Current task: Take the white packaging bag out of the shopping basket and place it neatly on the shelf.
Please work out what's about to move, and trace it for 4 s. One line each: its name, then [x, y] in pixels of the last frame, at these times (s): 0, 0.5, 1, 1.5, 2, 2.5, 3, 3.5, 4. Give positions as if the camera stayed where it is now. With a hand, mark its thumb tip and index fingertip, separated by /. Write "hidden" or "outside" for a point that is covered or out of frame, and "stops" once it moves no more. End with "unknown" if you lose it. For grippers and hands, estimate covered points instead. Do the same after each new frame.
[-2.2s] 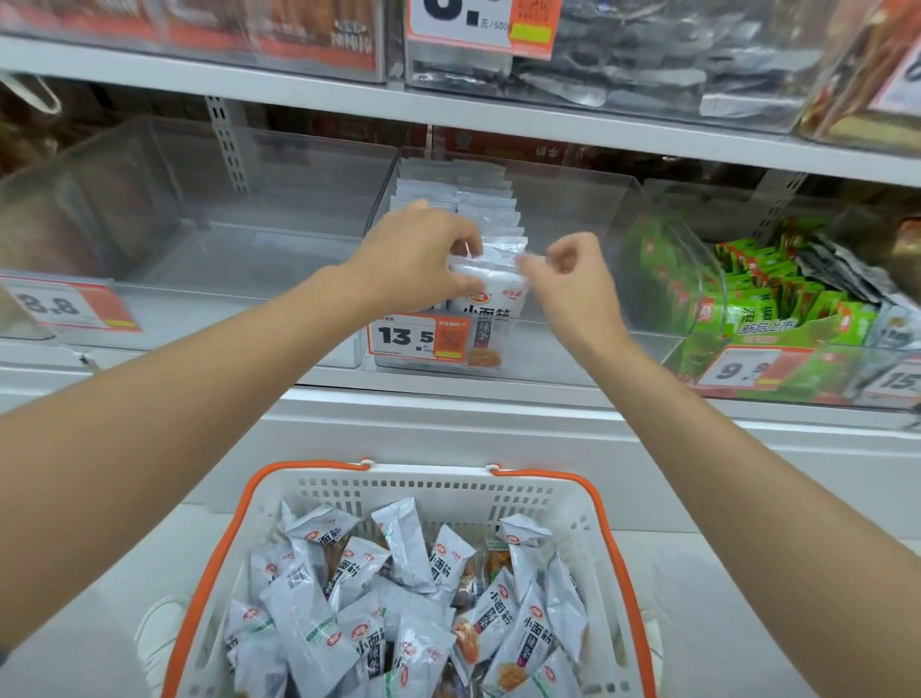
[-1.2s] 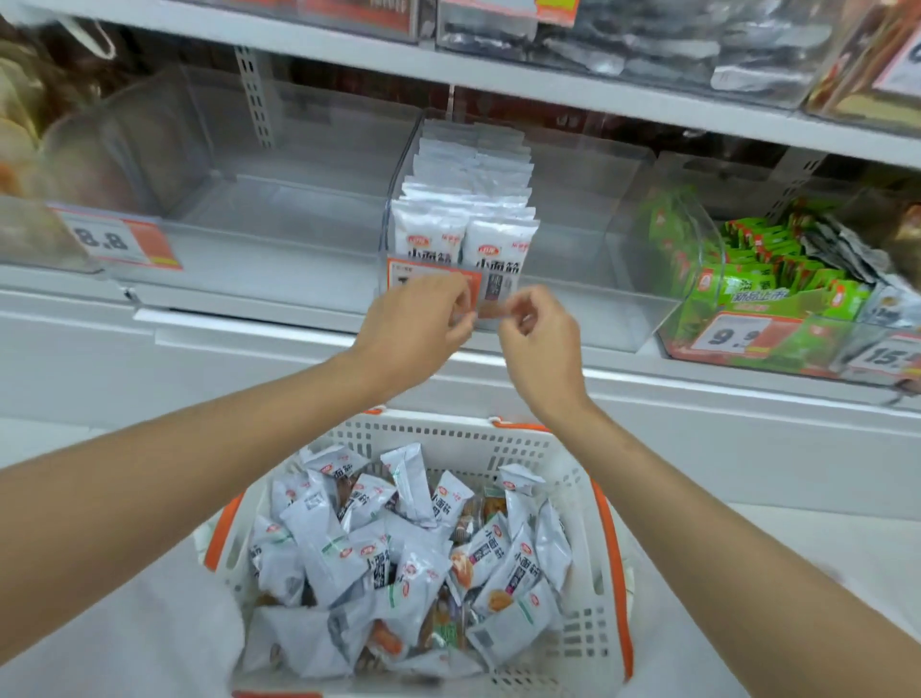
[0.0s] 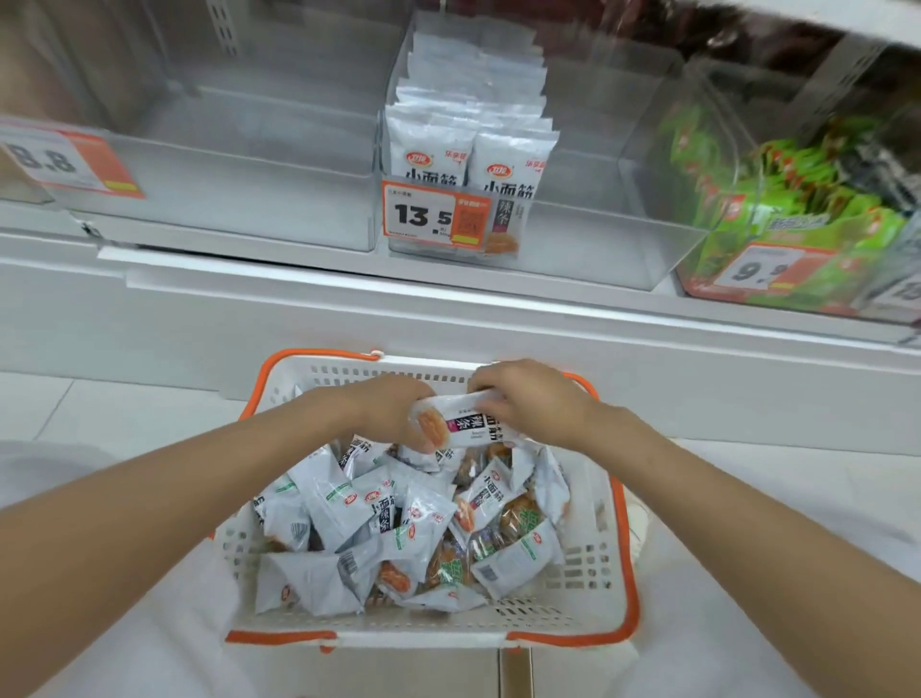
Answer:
white snack bag: [463, 423] [477, 361] [459, 338] [588, 87] [539, 107] [533, 137] [524, 147] [522, 164] [525, 184]
left hand: [435, 448]/[438, 427] [433, 395]/[431, 399] [416, 385]/[414, 382] [470, 177]/[466, 127] [532, 133]/[531, 108] [521, 153]/[495, 139] [521, 151]/[492, 131] [517, 172]/[490, 144] [519, 183]/[495, 153]
right hand: [477, 405]/[473, 406] [512, 311]/[515, 334] [513, 335]/[509, 321] [591, 120]/[613, 74] [544, 129]/[564, 84] [531, 175]/[527, 139] [524, 174]/[525, 176] [529, 190]/[545, 186] [539, 194]/[563, 175]

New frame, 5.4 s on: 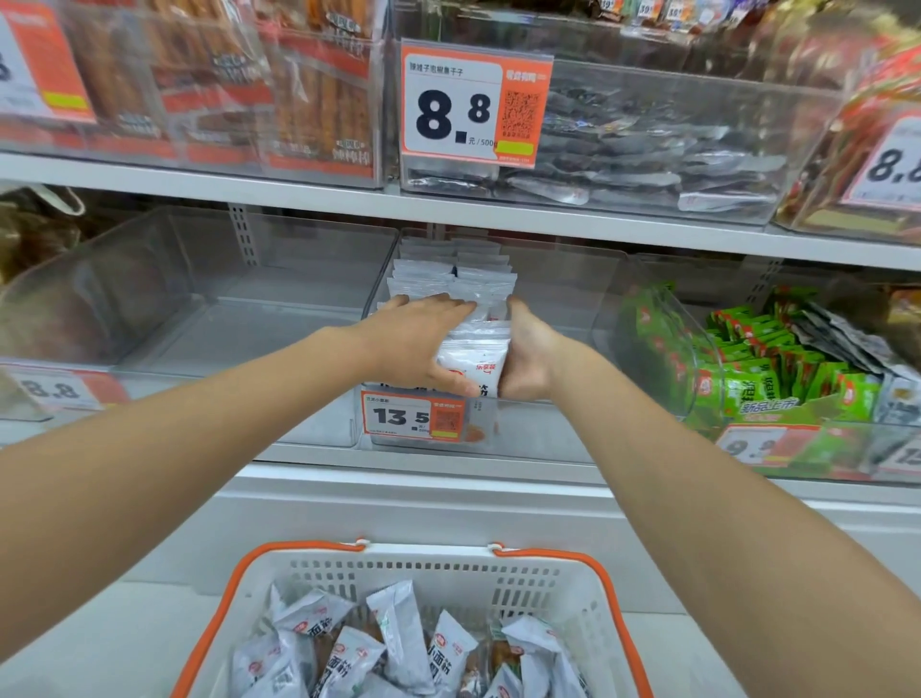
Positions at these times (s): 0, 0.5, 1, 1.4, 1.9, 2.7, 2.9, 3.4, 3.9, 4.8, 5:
white snack bag: outside outside outside outside outside outside outside outside outside [417, 648] [440, 565]
left hand: [477, 392]/[473, 301] [459, 301]/[463, 311] [494, 309]/[496, 304] [497, 299]/[492, 286] [500, 295]/[489, 265] [488, 294]/[473, 267] [489, 295]/[475, 270] [472, 290]/[467, 300] [448, 526]/[432, 540] [384, 683]/[383, 603] [434, 627]/[434, 601]
right hand: [502, 299]/[451, 340] [503, 374]/[488, 392] [500, 382]/[484, 396] [511, 371]/[497, 384] [515, 315]/[492, 343] [502, 270]/[477, 292] [495, 265]/[462, 291] [505, 302]/[475, 337] [468, 515]/[463, 532] [437, 625]/[438, 618] [477, 545]/[470, 543]

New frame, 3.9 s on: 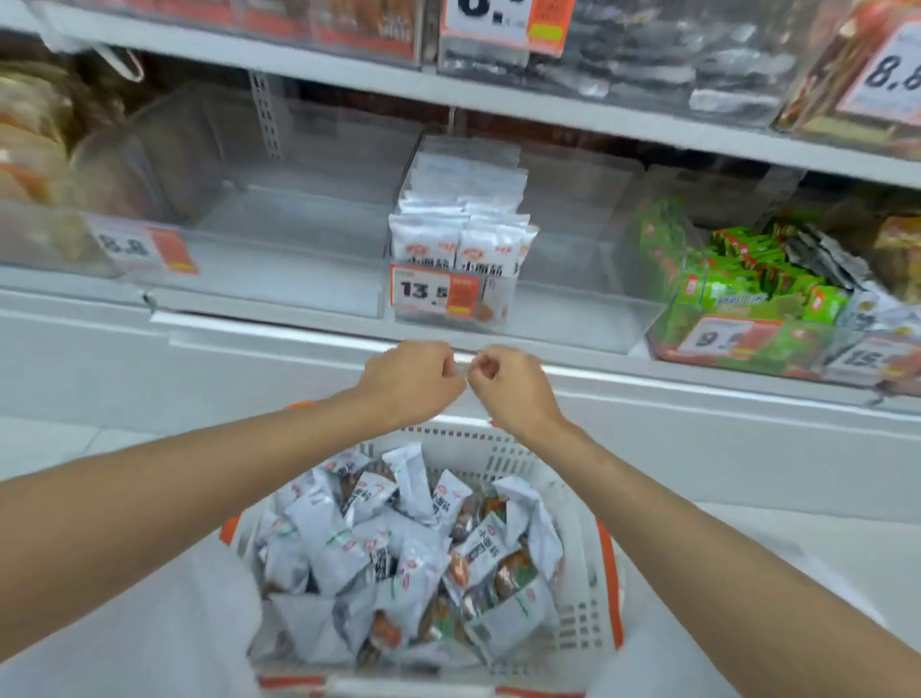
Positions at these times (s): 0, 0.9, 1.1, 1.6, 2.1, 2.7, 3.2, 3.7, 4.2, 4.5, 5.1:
white snack bag: [414, 583] [424, 476] [446, 410] [461, 398] [454, 400] [452, 391] [493, 357] [612, 199] [545, 195] [536, 191] [536, 192]
left hand: [461, 374]/[447, 385] [401, 496]/[400, 448] [444, 450]/[444, 439] [442, 430]/[434, 432] [435, 435]/[430, 436] [438, 424]/[432, 425] [477, 357]/[457, 379] [582, 199]/[584, 195] [541, 170]/[540, 164] [540, 168]/[536, 146] [538, 171]/[528, 149]
right hand: [476, 372]/[471, 384] [444, 459]/[444, 457] [482, 396]/[476, 396] [503, 367]/[494, 369] [498, 409]/[495, 413] [505, 383]/[495, 395] [484, 390]/[482, 372] [576, 236]/[590, 214] [533, 225]/[536, 206] [539, 209]/[545, 202] [529, 213]/[533, 201]

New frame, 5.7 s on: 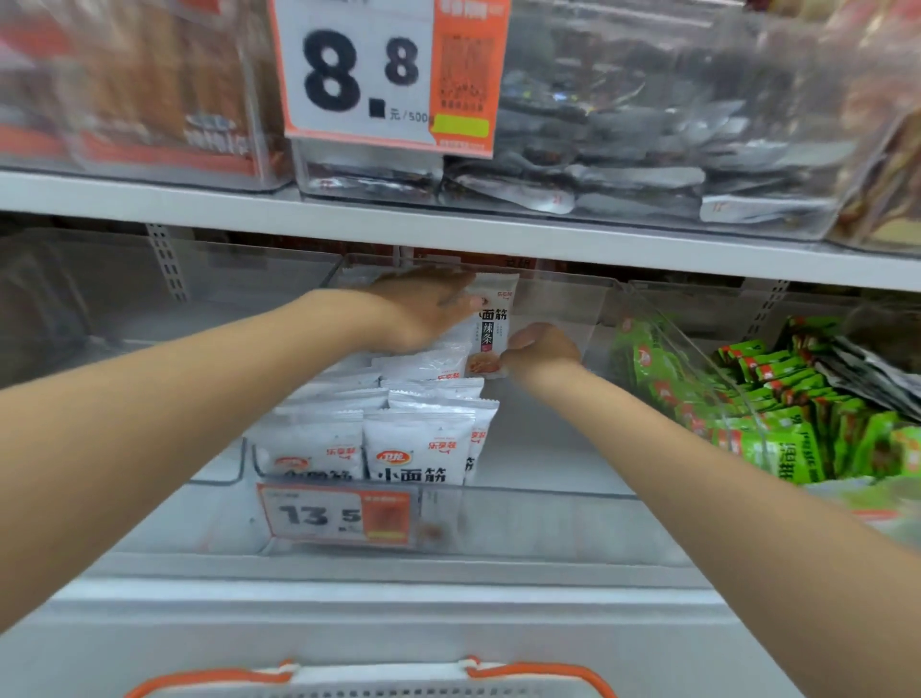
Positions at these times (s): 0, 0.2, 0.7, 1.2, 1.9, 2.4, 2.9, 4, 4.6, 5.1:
white snack bag: outside outside outside outside outside outside outside outside outside [550, 389]
left hand: [484, 296]/[477, 269] [430, 336]/[434, 326] [358, 360]/[382, 353] outside outside outside outside outside [396, 616]/[398, 585] [494, 323]/[490, 308]
right hand: [492, 362]/[503, 353] [515, 402]/[503, 395] [490, 395]/[469, 406] [443, 682]/outside outside outside outside outside/[427, 696] outside/[402, 674] [545, 419]/[538, 389]

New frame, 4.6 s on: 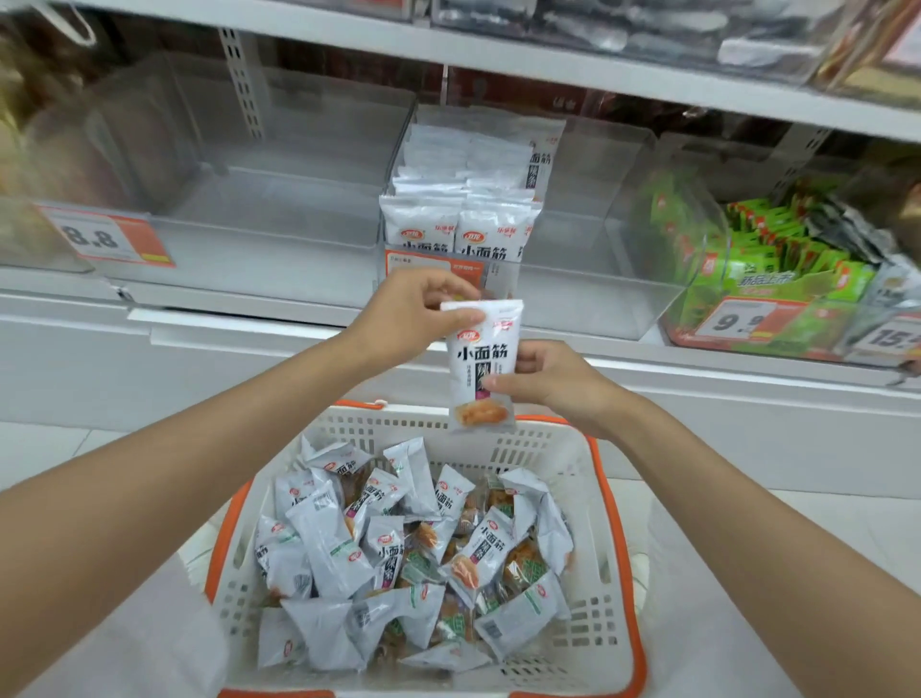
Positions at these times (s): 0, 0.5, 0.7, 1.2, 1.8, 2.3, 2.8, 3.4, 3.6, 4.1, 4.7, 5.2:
white snack bag: [482, 363] [585, 194] [600, 170] [543, 179] stops
white snack bag: [522, 484] [522, 484] [522, 484] [522, 484] [522, 484] [522, 484] [522, 484] [507, 482] [501, 481] [499, 489] [467, 453] [470, 430]
left hand: [479, 321]/[480, 306] [552, 146]/[548, 137] [500, 138]/[521, 132] [533, 148]/[531, 132] [532, 150]/[530, 132] [534, 149]/[531, 135] [514, 173]/[513, 185] [407, 445]/[405, 458] [416, 457]/[414, 468] [415, 466]/[420, 472] [441, 491]/[439, 434] [457, 458]/[455, 459]
right hand: [485, 386]/[475, 365] [579, 216]/[577, 196] [592, 197]/[594, 174] [542, 196]/[538, 187] [515, 215]/[541, 193] [512, 219]/[536, 208] [573, 214]/[571, 203] [491, 497]/[486, 493] [521, 506]/[498, 477] [520, 509]/[496, 490] [486, 421]/[468, 415] [512, 379]/[517, 418]

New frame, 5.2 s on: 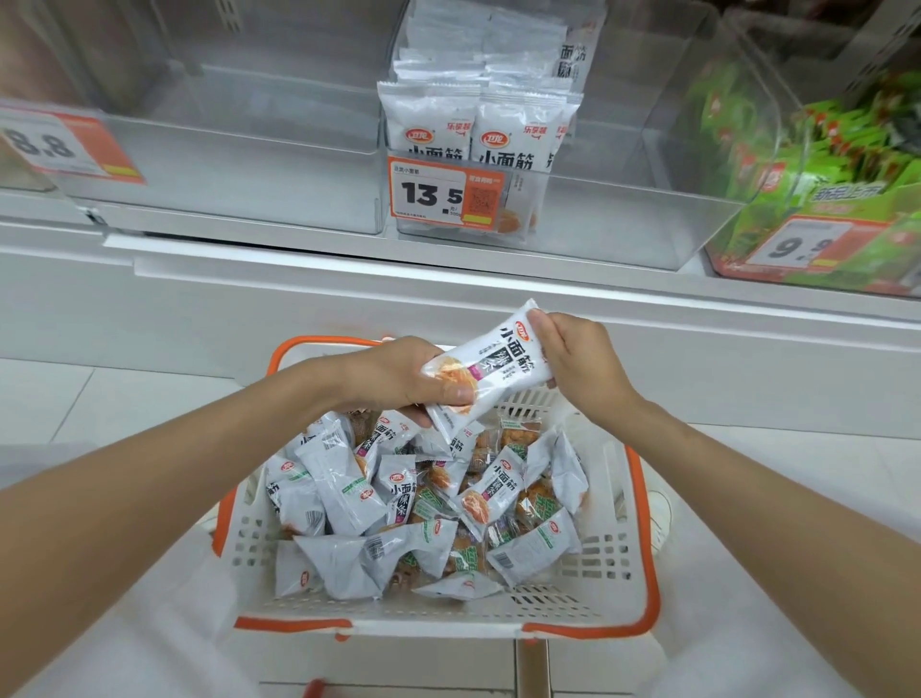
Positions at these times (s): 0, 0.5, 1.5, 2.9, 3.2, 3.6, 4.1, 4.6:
white snack bag: [486, 368] [479, 356] [502, 278] [583, 72] [575, 67] [578, 62] stops
left hand: [473, 398]/[471, 399] [458, 394]/[455, 390] [488, 329]/[484, 325] [572, 32]/[572, 9] [570, 30]/[570, 10] [569, 34]/[570, 6] [569, 34]/[568, 6] [581, 12]/[568, 17]
right hand: [534, 312]/[538, 355] [524, 300]/[523, 345] [510, 307]/[502, 308] [543, 136]/[559, 116] [531, 130]/[557, 114] [551, 99]/[563, 104] [565, 61]/[559, 112] [595, 72]/[610, 76]

